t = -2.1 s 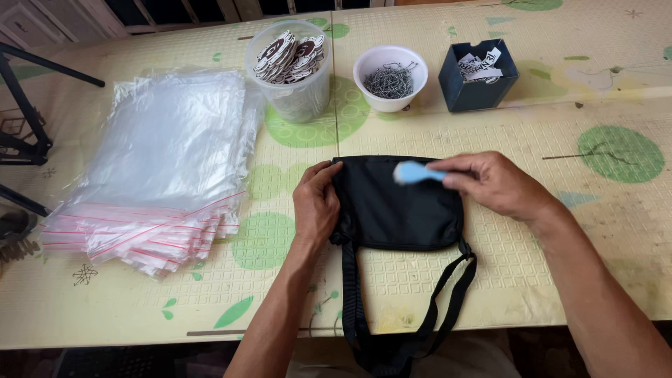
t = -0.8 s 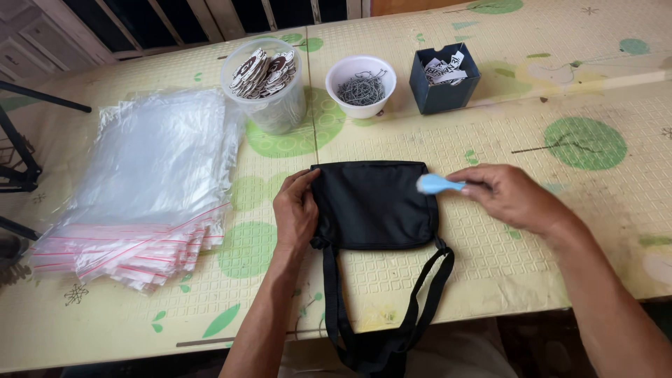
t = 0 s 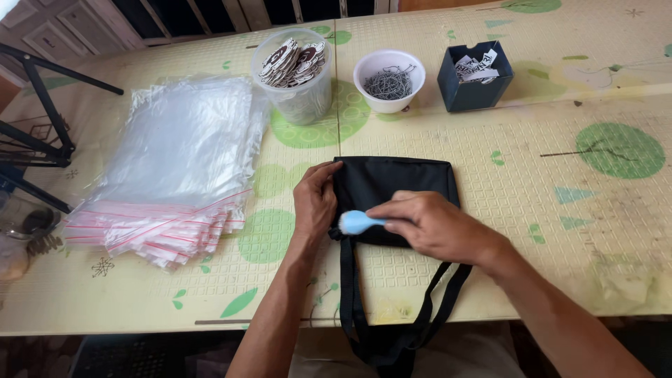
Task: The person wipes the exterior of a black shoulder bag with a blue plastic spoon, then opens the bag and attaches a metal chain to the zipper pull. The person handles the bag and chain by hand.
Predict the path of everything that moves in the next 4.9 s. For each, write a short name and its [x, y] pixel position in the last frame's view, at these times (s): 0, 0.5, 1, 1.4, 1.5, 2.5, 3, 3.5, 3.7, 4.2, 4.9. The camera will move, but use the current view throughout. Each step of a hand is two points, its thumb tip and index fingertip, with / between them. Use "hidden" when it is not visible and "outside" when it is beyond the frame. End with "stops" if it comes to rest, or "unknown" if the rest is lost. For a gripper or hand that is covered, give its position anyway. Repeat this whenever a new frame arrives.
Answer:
small light blue spoon-shaped brush: [365, 222] [456, 204] [412, 180] [413, 179] [412, 178] [343, 261] [398, 263] [458, 237] [434, 184] [355, 222] [365, 144]
left hand: [326, 178]/[341, 162] [330, 177]/[337, 158] [376, 248]/[329, 192] [336, 265]/[316, 240] [312, 268]/[298, 244] [345, 238]/[363, 225] [350, 238]/[351, 228] [352, 238]/[340, 214] [353, 231]/[326, 230] [345, 241]/[331, 243] [340, 243]/[331, 248]
right hand: [384, 223]/[365, 218] [486, 224]/[461, 201] [412, 198]/[422, 172] [413, 199]/[423, 174] [413, 198]/[423, 173] [348, 261]/[371, 252] [433, 268]/[427, 258] [454, 255]/[470, 245] [430, 201]/[447, 182] [374, 226]/[352, 213] [373, 153]/[362, 140]

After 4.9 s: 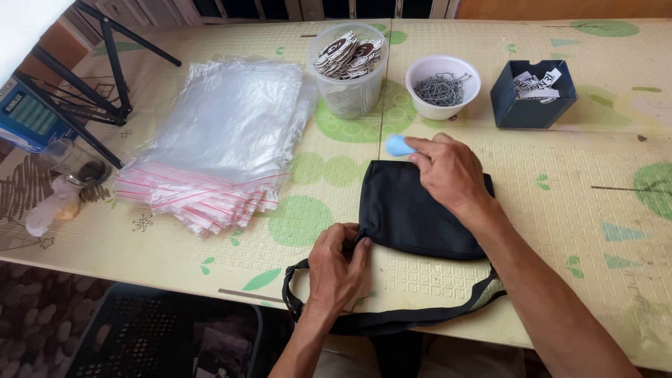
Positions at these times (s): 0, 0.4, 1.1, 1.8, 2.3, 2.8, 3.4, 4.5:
small light blue spoon-shaped brush: [405, 146] [387, 194] [395, 192] [378, 209] [379, 239] [404, 229] [375, 237] [343, 258]
left hand: [367, 239]/[357, 242] [376, 239]/[359, 240] [371, 266]/[379, 230] [376, 265]/[375, 245] [376, 261]/[377, 252] [370, 267]/[370, 241] [353, 225]/[360, 228] [349, 219]/[358, 228]
right hand: [412, 156]/[403, 141] [398, 193]/[384, 185] [403, 200]/[395, 184] [396, 211]/[377, 203] [402, 229]/[379, 234] [423, 232]/[405, 222] [398, 241]/[378, 231] [361, 259]/[348, 254]

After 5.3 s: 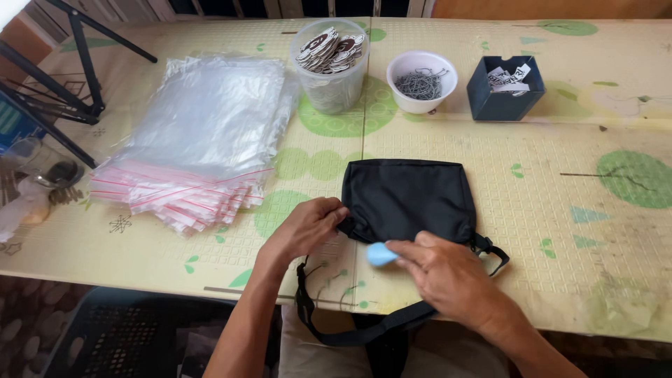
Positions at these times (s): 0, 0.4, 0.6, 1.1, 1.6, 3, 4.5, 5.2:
small light blue spoon-shaped brush: [386, 254] [447, 183] [377, 165] [466, 158] [493, 209] [534, 226] [490, 261] [502, 246]
left hand: [350, 209]/[336, 225] [383, 223]/[369, 189] [401, 222]/[383, 189] [430, 215]/[401, 180] [459, 204]/[443, 178] [459, 195]/[450, 178] [468, 233]/[473, 236] [464, 246]/[469, 242]
right hand: [399, 264]/[387, 243] [465, 203]/[452, 179] [394, 179]/[379, 160] [483, 166]/[467, 152] [517, 215]/[492, 200] [560, 250]/[540, 219] [511, 285]/[496, 253] [522, 273]/[509, 241]

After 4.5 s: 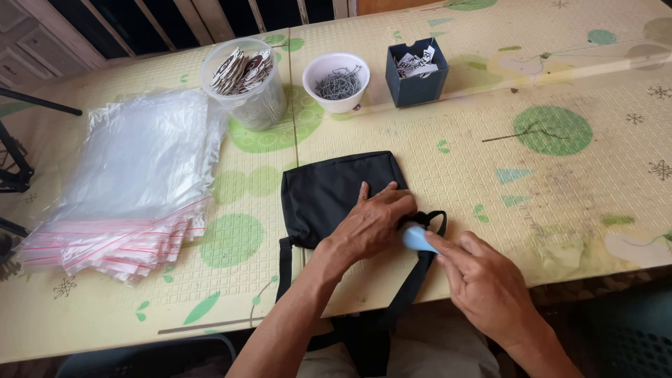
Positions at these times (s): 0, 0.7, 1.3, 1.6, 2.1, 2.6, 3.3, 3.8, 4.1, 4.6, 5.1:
small light blue spoon-shaped brush: [422, 240] [431, 224] [448, 225] [435, 232] [382, 235] [352, 242] [433, 230] [341, 249] [346, 262] [361, 250] [364, 283]
left hand: [401, 218]/[406, 220] [401, 231]/[404, 226] [371, 236]/[372, 223] [361, 227]/[357, 239] [368, 207]/[360, 209] [368, 203]/[364, 210] [364, 205]/[359, 212] [366, 205]/[363, 210] [364, 207]/[357, 212] [366, 207]/[359, 212] [362, 212]/[357, 218]
right hand: [445, 259]/[425, 232] [453, 245]/[436, 217] [466, 253]/[458, 218] [458, 264]/[450, 229] [411, 263]/[391, 238] [374, 276]/[355, 245] [450, 263]/[442, 234] [356, 283]/[342, 247] [365, 278]/[349, 262] [381, 268]/[364, 244] [389, 304]/[369, 278]

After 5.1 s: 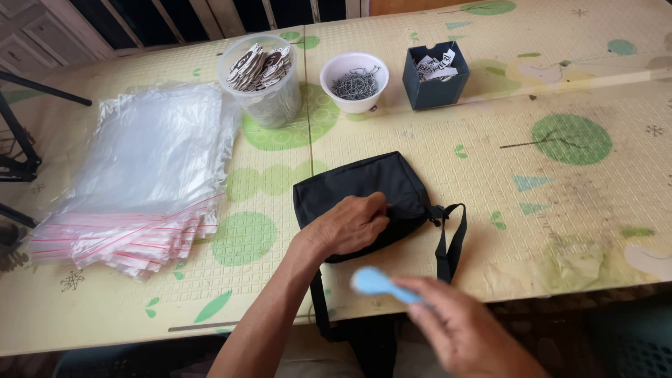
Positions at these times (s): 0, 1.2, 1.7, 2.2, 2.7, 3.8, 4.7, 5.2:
black shoulder bag: [361, 205] [372, 158] [351, 191] [347, 190] [346, 186] [355, 189] stops
small light blue spoon-shaped brush: [385, 287] [511, 160] [323, 205] [304, 174] [385, 145] [346, 163] [312, 162] [310, 160]
left hand: [382, 215]/[375, 220] [303, 177]/[296, 174] [313, 229]/[294, 209] [307, 228]/[301, 205] [308, 223]/[300, 202] [291, 166]/[293, 159] [289, 171]/[299, 163] [291, 172]/[299, 165]
right hand: [412, 310]/[390, 282] [513, 185]/[526, 161] [346, 216]/[326, 200] [325, 181]/[308, 172] [408, 159]/[393, 139] [362, 178]/[353, 165] [329, 168]/[320, 158] [326, 158]/[316, 159]

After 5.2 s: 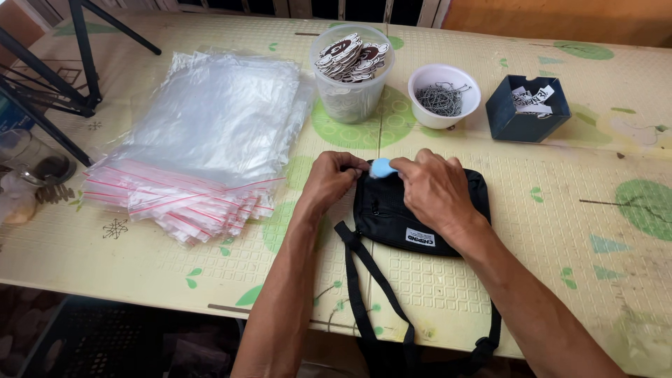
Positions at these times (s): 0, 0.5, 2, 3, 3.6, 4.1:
small light blue spoon-shaped brush: [385, 168] [373, 184] [407, 203] [498, 182] [481, 185] [480, 189]
left hand: [358, 174]/[367, 168] [359, 174]/[359, 164] [384, 158]/[376, 143] [383, 159]/[376, 146] [385, 160]/[387, 147] [448, 174]/[449, 162]
right hand: [404, 170]/[392, 168] [387, 176]/[376, 172] [424, 215]/[411, 201] [517, 202]/[507, 183] [488, 205]/[482, 192] [489, 210]/[486, 192]

